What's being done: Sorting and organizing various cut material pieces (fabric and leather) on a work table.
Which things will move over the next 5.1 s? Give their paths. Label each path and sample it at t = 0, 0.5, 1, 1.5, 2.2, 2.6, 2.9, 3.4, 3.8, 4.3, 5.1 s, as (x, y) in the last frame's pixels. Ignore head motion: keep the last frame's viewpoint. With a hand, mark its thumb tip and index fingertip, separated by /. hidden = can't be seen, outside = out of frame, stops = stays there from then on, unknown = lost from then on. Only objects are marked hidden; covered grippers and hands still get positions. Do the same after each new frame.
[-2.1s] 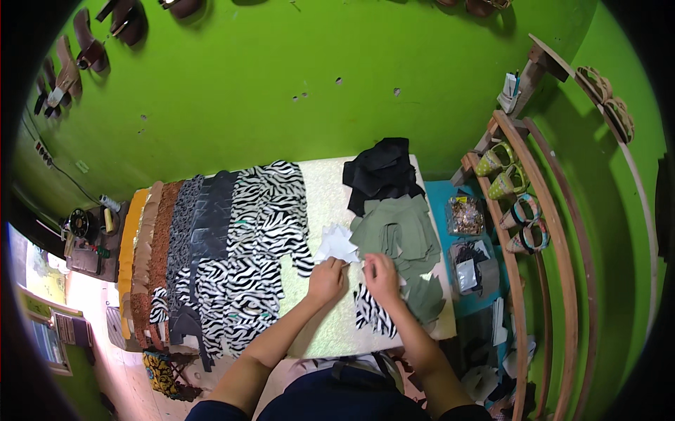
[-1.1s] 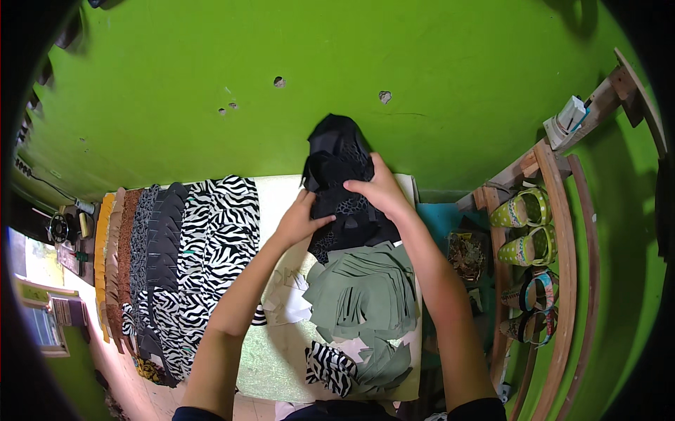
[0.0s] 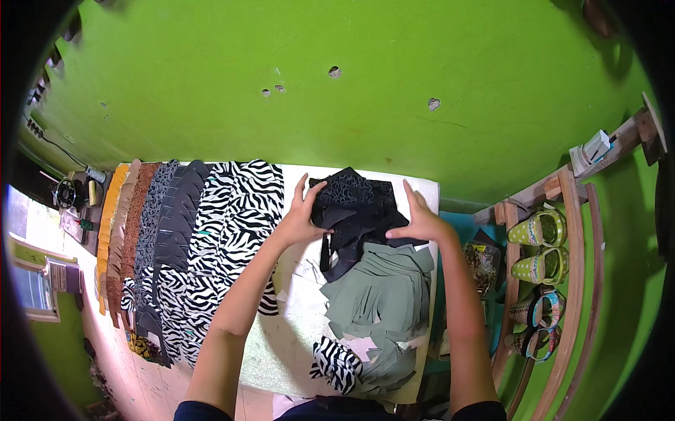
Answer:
pile of black fabric pieces: (353, 214) (353, 208) (350, 191) (293, 278) (266, 352) (265, 353) (271, 363) (270, 356) stops
large stack of green pieces: (380, 289) (380, 289) (380, 289) (380, 289) (380, 289) (380, 289) (380, 289) (382, 279) (387, 240) (391, 203) (394, 209)
left hand: (327, 231)/(326, 181) (341, 223)/(333, 182) (341, 204)/(326, 156) (289, 272)/(254, 220) (268, 369)/(248, 324) (294, 364)/(288, 339) (313, 350)/(304, 321) (365, 319)/(374, 285) (367, 275)/(377, 245) (372, 232)/(381, 204) (367, 368)/(376, 333)
right hand: (386, 234)/(401, 180) (365, 214)/(372, 184) (357, 181)/(353, 167) (305, 250)/(296, 230) (292, 341)/(290, 323) (300, 359)/(294, 336) (366, 342)/(365, 323) (373, 317)/(373, 291) (377, 281)/(377, 252) (385, 242)/(382, 212) (386, 347)/(383, 331)

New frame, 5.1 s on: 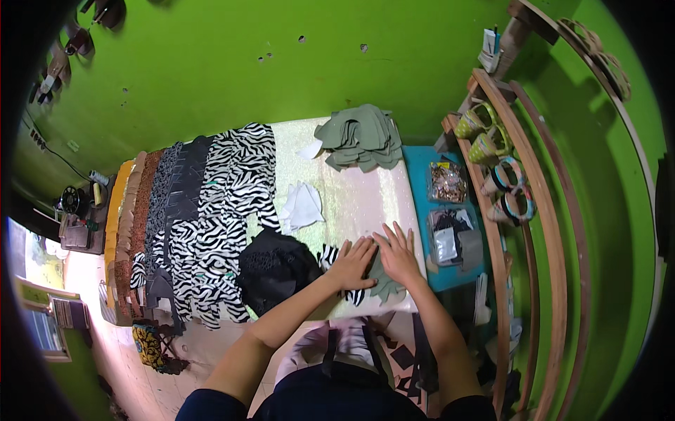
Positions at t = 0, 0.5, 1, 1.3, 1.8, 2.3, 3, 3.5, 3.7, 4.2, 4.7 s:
small stack of green pieces: (384, 278) (393, 260) (391, 255) (389, 255) (390, 251) (375, 189) (382, 187) stops
stack of white pieces: (301, 206) (301, 206) (301, 206) (301, 206) (301, 206) (301, 206) (306, 201) (299, 200) (304, 196) (296, 192) (299, 200)
single white piece: (310, 149) (310, 149) (310, 149) (310, 149) (310, 149) (310, 149) (310, 149) (302, 155) (310, 156) (310, 192) hidden
left hand: (374, 281)/(373, 242) (378, 304)/(381, 264) (372, 276)/(379, 254) (371, 276)/(376, 256) (376, 287)/(376, 254) (373, 220)/(364, 185) (312, 234)/(302, 194) (304, 234)/(297, 203) (307, 231)/(301, 201) (300, 224)/(290, 199) (297, 225)/(296, 206)
right hand: (384, 251)/(377, 234) (382, 299)/(385, 274) (387, 286)/(388, 259) (394, 289)/(386, 264) (389, 263)/(377, 251) (387, 194)/(380, 178) (328, 176)/(324, 156) (314, 160)/(310, 155) (322, 159)/(317, 151) (319, 184)/(320, 175) (306, 211)/(312, 198)

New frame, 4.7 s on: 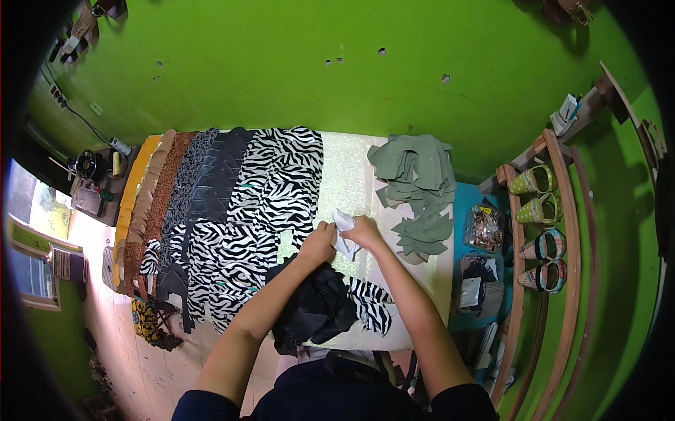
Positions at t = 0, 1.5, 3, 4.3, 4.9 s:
pile of black fabric pieces: (314, 307) (314, 307) (316, 308) (307, 299) (352, 279)
stack of white pieces: (345, 234) (392, 222) stops
small pile of zebra-print strips: (370, 304) (430, 292) (424, 293) stops
left hand: (331, 248)/(333, 228) (374, 271)/(371, 246) (310, 271)/(304, 252) (315, 317)/(299, 286) (367, 306)/(357, 276)
right hand: (343, 235)/(350, 221) (414, 275)/(422, 249) (351, 265)/(355, 245) (321, 285)/(344, 268) (375, 273)/(367, 260)

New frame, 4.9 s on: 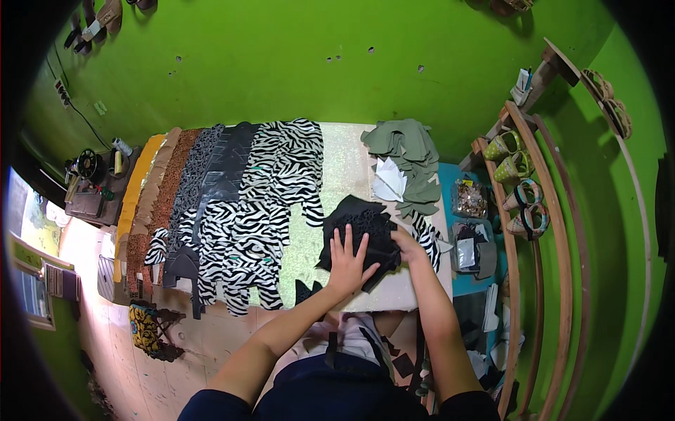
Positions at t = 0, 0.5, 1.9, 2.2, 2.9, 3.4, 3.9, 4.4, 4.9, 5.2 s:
pile of black fabric pieces: (361, 238) (352, 149) (347, 156) stops
black U-shaped piece: (307, 292) (307, 292) (337, 273) (363, 268) (370, 266) (374, 253) stops
left hand: (377, 264)/(366, 233) (365, 159)/(358, 132) (329, 282)/(328, 261) (339, 267)/(343, 257) (355, 253)/(352, 249) (377, 254)/(373, 233) (410, 261)/(408, 241) (409, 245)/(405, 241) (396, 249)/(394, 237) (396, 247)/(397, 238)
right hand: (380, 233)/(371, 224) (372, 139)/(361, 140) (352, 248)/(350, 245) (383, 242)/(381, 238) (373, 257)/(368, 248) (411, 248)/(421, 233) (420, 248)/(424, 237) (420, 249)/(422, 242) (414, 245)/(419, 233) (410, 240)/(411, 228)

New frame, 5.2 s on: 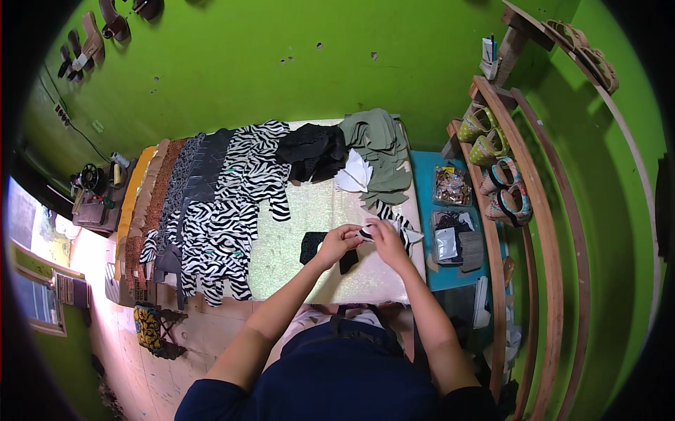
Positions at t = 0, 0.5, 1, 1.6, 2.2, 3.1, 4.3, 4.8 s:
black U-shaped piece: (322, 244) (322, 244) (324, 245) (325, 246) (265, 218) (257, 212) stops
zebra-print strip: (365, 233) (335, 232) (327, 239) (326, 240) (265, 212) hidden (257, 204) (257, 204)
black U-shaped piece: hidden hidden hidden hidden hidden (303, 157) (314, 156) (333, 243)
left hand: (357, 238)/(359, 229) (321, 236)/(323, 233) (317, 244)/(310, 247) (314, 249)/(311, 236) (256, 219)/(251, 217) (288, 178)/(286, 168) (297, 160)/(295, 161) (317, 243)/(309, 236)
right hand: (370, 230)/(372, 217) (346, 238)/(349, 231) (340, 243)/(350, 244) (338, 246)/(346, 239) (287, 220)/(294, 211) (320, 155)/(317, 152) (342, 134)/(341, 143) (361, 241)/(369, 242)

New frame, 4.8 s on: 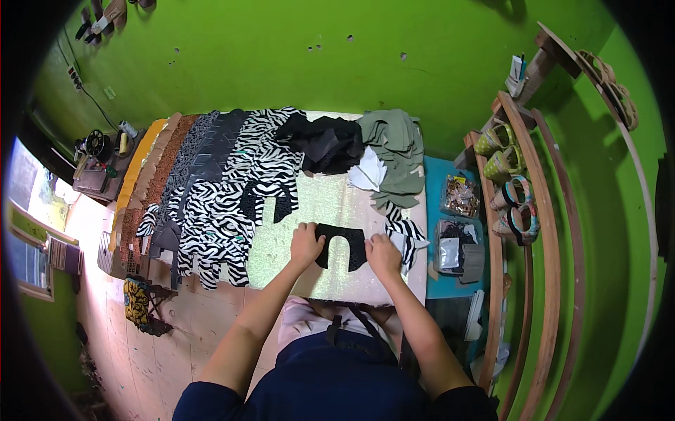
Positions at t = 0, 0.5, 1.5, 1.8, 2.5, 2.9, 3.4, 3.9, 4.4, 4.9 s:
black U-shaped piece: (341, 239) (343, 241) (342, 242) (343, 242) (343, 246) (295, 226) (267, 201) stops
zebra-print strip: hidden hidden (342, 234) (344, 234) (347, 237) (297, 220) (269, 196) stops
black U-shaped piece: hidden hidden hidden hidden hidden hidden hidden (329, 149) (321, 145) (340, 243)
left hand: (324, 236)/(317, 228) (359, 241)/(356, 222) (330, 236)/(326, 233) (327, 235)/(331, 218) (335, 238)/(338, 228) (281, 225)/(279, 220) (254, 204)/(249, 189) (291, 176)/(290, 164) (307, 158)/(305, 138) (324, 234)/(321, 222)
right hand: (370, 240)/(377, 242) (410, 232)/(417, 223) (353, 241)/(358, 234) (353, 241)/(362, 226) (356, 245)/(361, 236) (312, 225)/(315, 215) (290, 207)/(294, 193) (324, 163)/(324, 152) (338, 160)/(333, 151) (365, 240)/(368, 229)

